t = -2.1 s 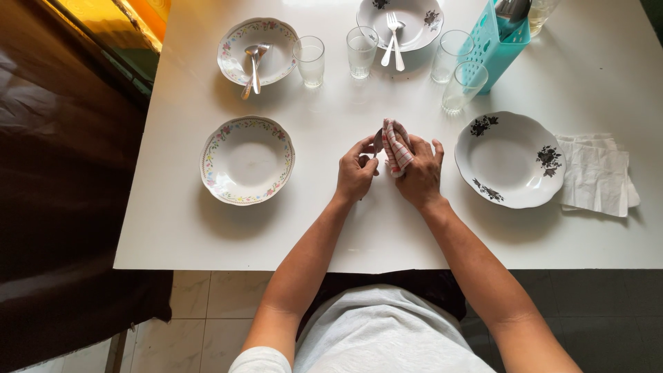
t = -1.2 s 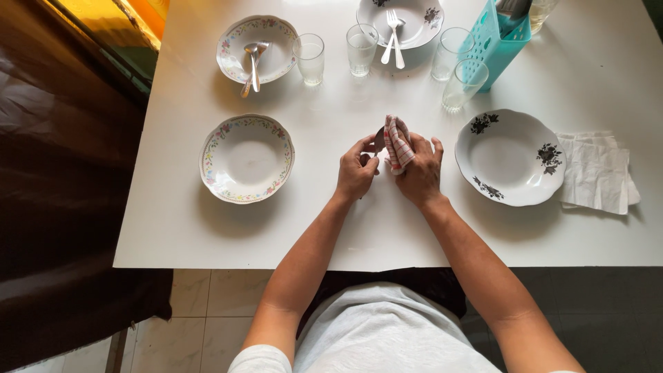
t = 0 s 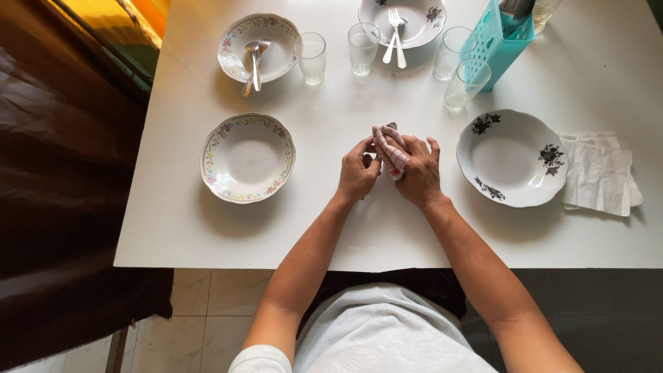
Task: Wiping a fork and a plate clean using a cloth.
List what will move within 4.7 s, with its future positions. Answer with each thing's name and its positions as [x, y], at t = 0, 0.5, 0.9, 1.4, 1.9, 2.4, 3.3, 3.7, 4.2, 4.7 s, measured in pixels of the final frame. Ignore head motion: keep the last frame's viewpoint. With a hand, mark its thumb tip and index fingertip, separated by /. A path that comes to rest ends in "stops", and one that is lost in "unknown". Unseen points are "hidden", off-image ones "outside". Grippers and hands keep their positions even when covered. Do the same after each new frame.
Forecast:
red and white checked cloth: [391, 149] [392, 147] [391, 151] [410, 141] [404, 146] [402, 145] [401, 147] [392, 150] [400, 148] [399, 148]
left hand: [377, 159]/[379, 137] [380, 152]/[373, 129] [377, 155]/[376, 131] [383, 158]/[382, 135] [380, 156]/[377, 134] [378, 156]/[390, 151] stops
right hand: [392, 161]/[382, 140] [393, 160]/[386, 141] [392, 165]/[382, 142] [398, 156]/[402, 133] [396, 159]/[394, 154] [386, 163]/[391, 134] [385, 162]/[391, 133] [386, 165]/[386, 140] stops

